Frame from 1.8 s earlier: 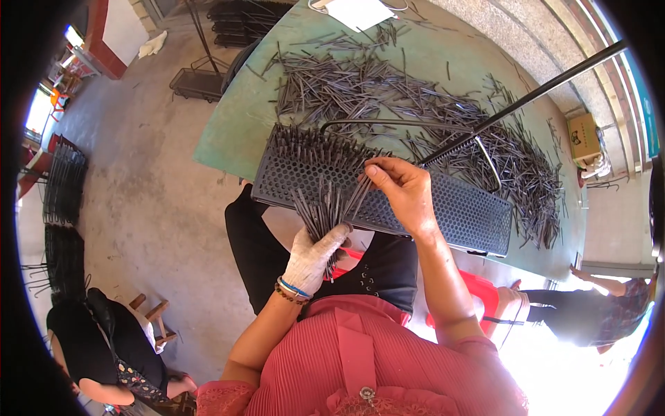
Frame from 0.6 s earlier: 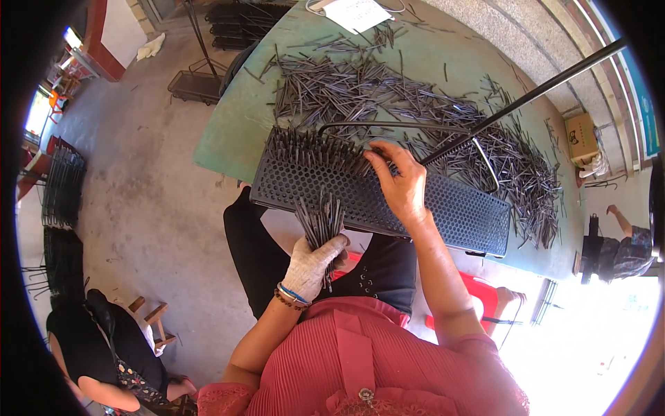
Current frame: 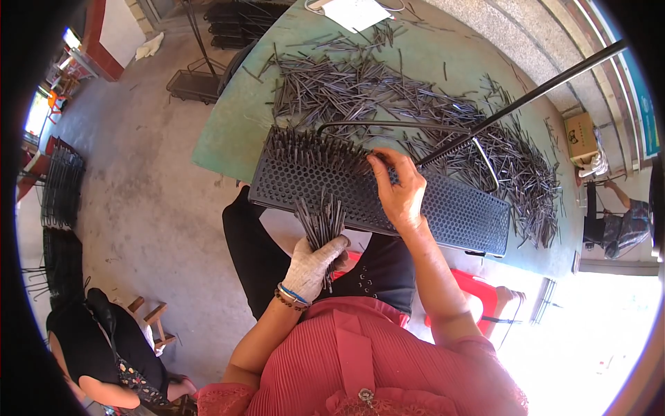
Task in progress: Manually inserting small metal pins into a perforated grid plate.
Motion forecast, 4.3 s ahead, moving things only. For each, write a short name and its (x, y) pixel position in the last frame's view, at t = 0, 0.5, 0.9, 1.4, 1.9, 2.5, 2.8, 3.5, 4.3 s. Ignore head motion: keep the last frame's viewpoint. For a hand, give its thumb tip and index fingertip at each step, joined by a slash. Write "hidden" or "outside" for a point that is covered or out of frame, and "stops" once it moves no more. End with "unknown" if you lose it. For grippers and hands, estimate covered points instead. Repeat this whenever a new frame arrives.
bundle of dark metal pins: (323, 227) (326, 229) (327, 229) (327, 227) (332, 231) (334, 226) (335, 226) (330, 223) (222, 116)
left hand: (342, 239)/(344, 243) (343, 239)/(347, 241) (341, 239)/(346, 239) (342, 239)/(345, 238) (347, 242)/(350, 243) (348, 239)/(352, 236) (348, 242)/(352, 241) (343, 239)/(347, 239) (243, 124)/(239, 113)

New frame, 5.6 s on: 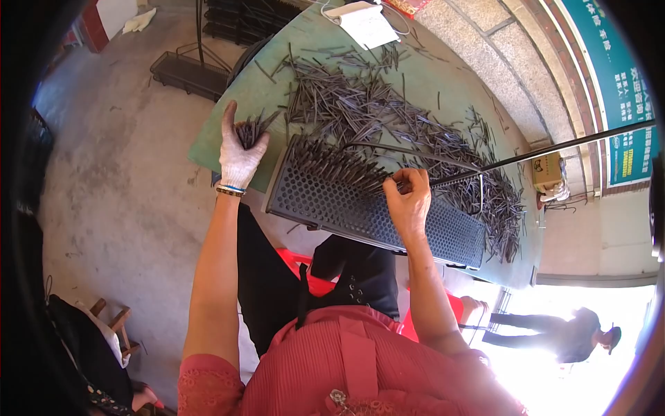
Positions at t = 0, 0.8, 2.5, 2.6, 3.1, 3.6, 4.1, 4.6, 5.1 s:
bundle of dark metal pins: (250, 132) (262, 178) (291, 245) (291, 245) (294, 246) (294, 242) (291, 238) stops
left hand: (262, 135)/(232, 105) (282, 172)/(270, 154) (305, 247)/(308, 242) (307, 249)/(309, 244) (311, 249)/(317, 246) (311, 245)/(315, 239) stops
right hand: (386, 183)/(394, 180) (329, 170)/(325, 161) (299, 159)/(307, 139) (299, 159)/(303, 139) (294, 164)/(295, 152) (308, 169)/(307, 159) (326, 173)/(321, 172) (326, 147)/(328, 136) (318, 162)/(315, 151)

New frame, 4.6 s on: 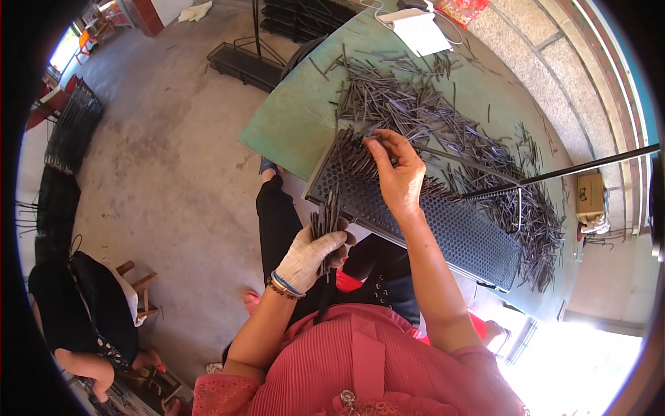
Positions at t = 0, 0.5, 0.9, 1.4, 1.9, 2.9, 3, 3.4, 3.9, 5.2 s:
bundle of dark metal pins: (326, 226) (327, 225) (330, 226) (324, 228) (328, 223) (306, 230) (322, 223) (330, 222) stops
left hand: (339, 232)/(344, 226) (340, 231)/(347, 228) (339, 231)/(347, 227) (336, 233)/(340, 227) (339, 228)/(345, 227) (326, 233)/(330, 231) (335, 231)/(341, 230) (342, 230)/(345, 227) (339, 229)/(342, 225) (343, 229)/(346, 230)
right hand: (370, 144)/(373, 133) (360, 157)/(358, 146) (362, 157)/(359, 146) (351, 163)/(350, 147) (359, 159)/(356, 147) (360, 203)/(348, 195) (367, 189)/(361, 182) (386, 156)/(391, 140) (370, 167)/(372, 153) (386, 162)/(389, 155)

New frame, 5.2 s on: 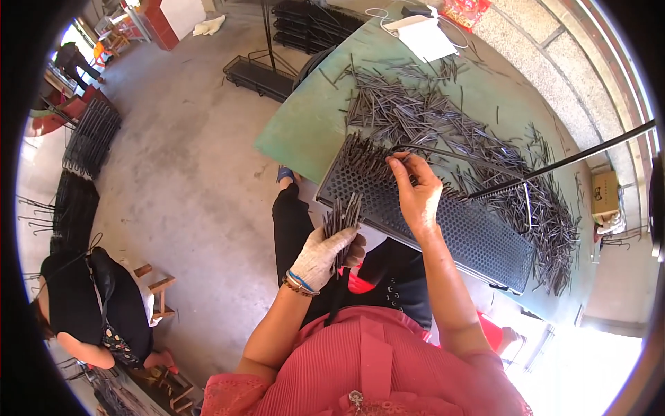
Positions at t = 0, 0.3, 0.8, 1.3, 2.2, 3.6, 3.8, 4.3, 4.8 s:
bundle of dark metal pins: (341, 224) (341, 223) (341, 223) (344, 228) (367, 236) (378, 246) (378, 243) (383, 243) (385, 246)
right hand: (392, 163)/(395, 156) (382, 169)/(387, 161) (378, 170)/(386, 147) (380, 173)/(384, 159) (402, 214)/(398, 211) (403, 172)/(406, 163) (406, 170)/(410, 161) (404, 176)/(409, 165) (402, 179)/(403, 169)

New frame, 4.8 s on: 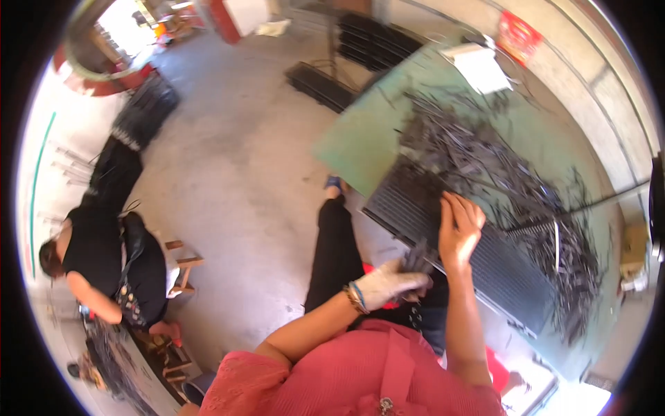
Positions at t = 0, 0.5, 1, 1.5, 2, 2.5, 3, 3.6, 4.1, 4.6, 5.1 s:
bundle of dark metal pins: (416, 265) (408, 256) (407, 251) (406, 254) stops
left hand: (424, 275)/(424, 279) (417, 267)/(421, 265) stops
right hand: (441, 203)/(443, 194) (434, 199)/(434, 189) (427, 239)/(424, 236) (466, 205)/(468, 195) (452, 206)/(459, 190) (446, 210)/(449, 199) (426, 243)/(427, 240) (473, 214)/(479, 208) (458, 212)/(464, 204) (454, 216)/(458, 205) (454, 222)/(463, 210)

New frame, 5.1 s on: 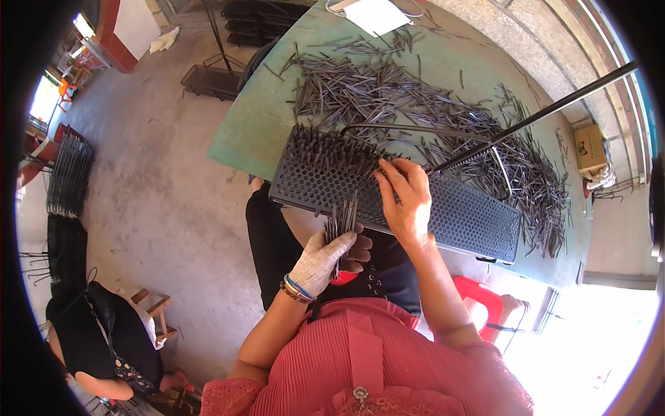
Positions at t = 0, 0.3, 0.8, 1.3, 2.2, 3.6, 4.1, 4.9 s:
bundle of dark metal pins: (341, 228) (341, 229) (328, 228) stops
right hand: (377, 179)/(382, 163) (357, 203)/(356, 198) (352, 150)/(353, 141) (348, 152)/(349, 143) (347, 160)/(350, 148) (340, 165)/(335, 152) (353, 177)/(353, 162) (344, 162)/(350, 158)

